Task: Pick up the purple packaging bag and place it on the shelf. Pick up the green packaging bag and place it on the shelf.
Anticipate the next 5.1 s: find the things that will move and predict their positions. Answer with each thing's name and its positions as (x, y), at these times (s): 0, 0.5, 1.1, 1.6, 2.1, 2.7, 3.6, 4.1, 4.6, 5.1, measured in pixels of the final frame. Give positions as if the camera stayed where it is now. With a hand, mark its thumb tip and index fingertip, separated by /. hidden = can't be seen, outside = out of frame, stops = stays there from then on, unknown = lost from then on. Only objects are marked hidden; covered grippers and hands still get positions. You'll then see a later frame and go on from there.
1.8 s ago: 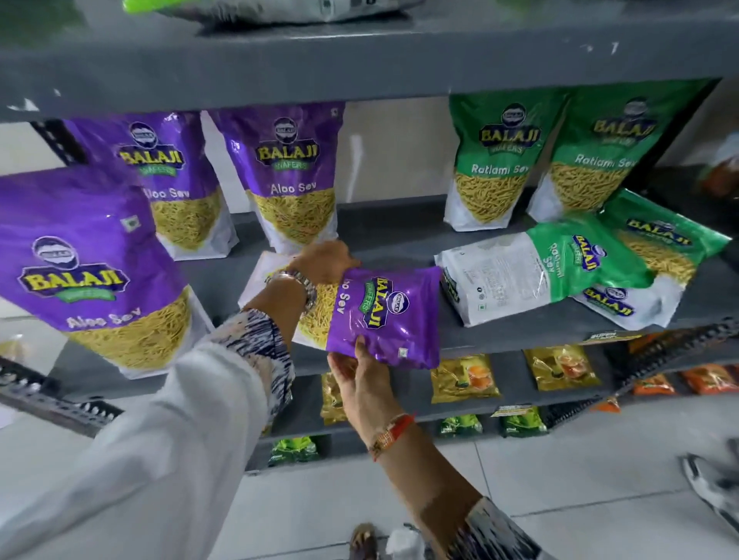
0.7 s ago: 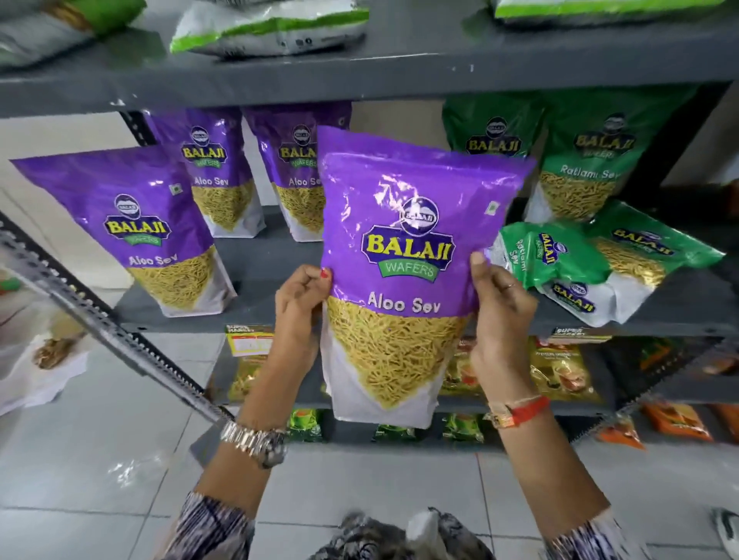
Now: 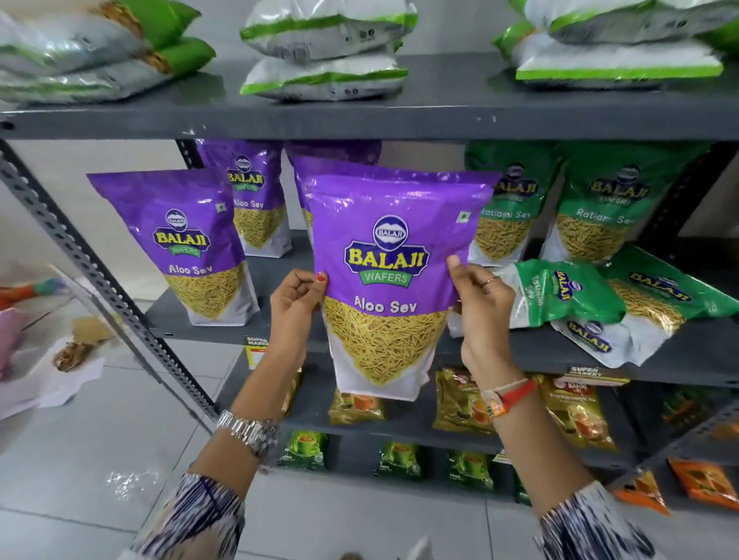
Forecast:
purple Balaji Aloo Sev bag: (387, 283) (332, 248) (315, 251) (306, 250) stops
green Balaji Ratlami Sev bag: (545, 294) (545, 294) (545, 294) (545, 294) (516, 299) (551, 295) (547, 287) (526, 310) (523, 286) (512, 291)
left hand: (322, 278)/(322, 286) (286, 248)/(283, 247) (272, 257)/(268, 255) (394, 271)/(375, 250) (503, 254)/(489, 260) (498, 294)/(494, 296) (471, 309)/(480, 311) (487, 286)/(509, 301) (506, 288)/(507, 297) (457, 292)/(483, 298)
right hand: (450, 253)/(441, 275) (376, 236)/(372, 235) (357, 236)/(357, 234) (522, 297)/(531, 297) (525, 320)/(520, 325) (588, 316)/(577, 314) (618, 302)/(605, 296) (580, 352)/(524, 351) (551, 347)/(525, 341) (566, 331)/(556, 325)

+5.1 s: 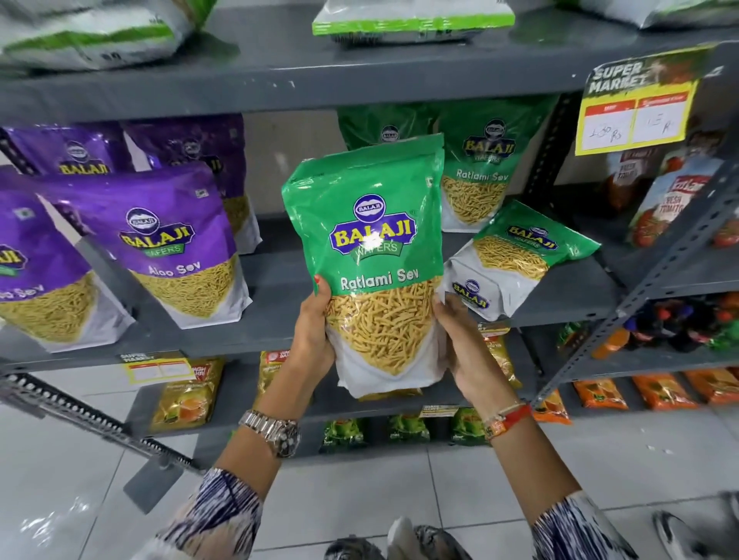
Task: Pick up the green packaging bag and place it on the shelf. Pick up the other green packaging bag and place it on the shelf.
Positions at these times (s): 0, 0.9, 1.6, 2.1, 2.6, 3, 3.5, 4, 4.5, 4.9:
green Balaji Ratlami Sev bag: (375, 268) (386, 227) stops
green Balaji Ratlami Sev bag: (510, 260) (510, 260) (510, 260) (506, 261) (531, 264) (556, 275) (556, 306) (545, 295) (535, 227) (508, 223)
left hand: (326, 276)/(355, 277) (352, 246)/(360, 238) (396, 259)/(387, 262) (479, 226)/(469, 238) (498, 241)/(497, 242) (494, 290)/(503, 284) (467, 332)/(486, 337) (471, 317)/(487, 316) (481, 251)/(471, 246) (457, 249)/(449, 243)
right hand: (432, 300)/(423, 296) (437, 256)/(434, 251) (505, 261)/(505, 249) (526, 269)/(522, 287) (547, 289)/(551, 293) (599, 294)/(592, 294) (636, 365)/(599, 345) (606, 335)/(587, 323) (572, 252)/(569, 243) (542, 246)/(535, 237)

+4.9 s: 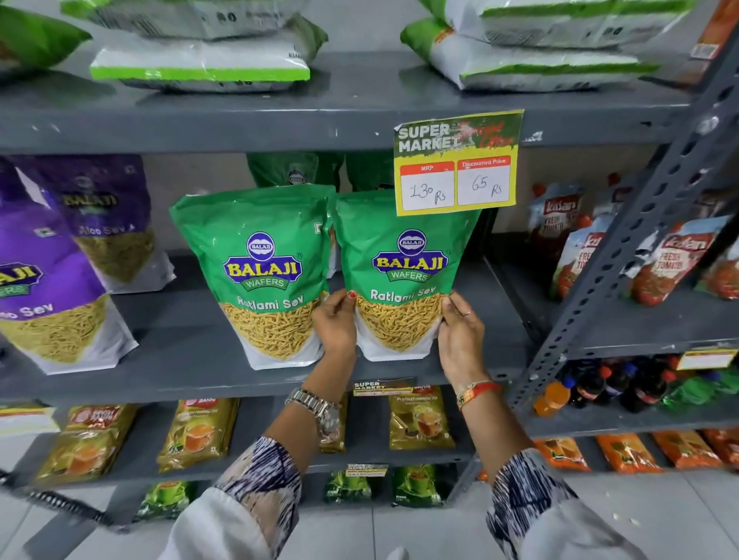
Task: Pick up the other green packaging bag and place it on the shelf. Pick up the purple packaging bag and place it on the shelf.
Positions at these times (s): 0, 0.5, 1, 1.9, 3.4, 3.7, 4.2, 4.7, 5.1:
purple Balaji Aloo Sev bag: (44, 294) (44, 294) (44, 294) (44, 294) (44, 294) (44, 294) (51, 291) (35, 302) (30, 302)
green Balaji Ratlami Sev bag: (263, 278) (263, 278) (263, 278) (269, 282) (285, 285) stops
green Balaji Ratlami Sev bag: (402, 275) (400, 279) (408, 282) (426, 289) stops
left hand: (351, 300)/(348, 292) (364, 308)/(350, 307) (369, 329)/(358, 316) (233, 302)/(243, 292) (197, 317)/(211, 307) (20, 365)/(33, 359) (6, 318)/(27, 310) outside/(11, 317) outside/(2, 321)
right hand: (438, 301)/(434, 291) (448, 299)/(426, 300) (460, 323)/(458, 314) (317, 316)/(326, 310) (314, 352)/(321, 345) (149, 359)/(156, 346) (38, 299)/(85, 301) (74, 319)/(82, 316) (72, 321)/(90, 314)

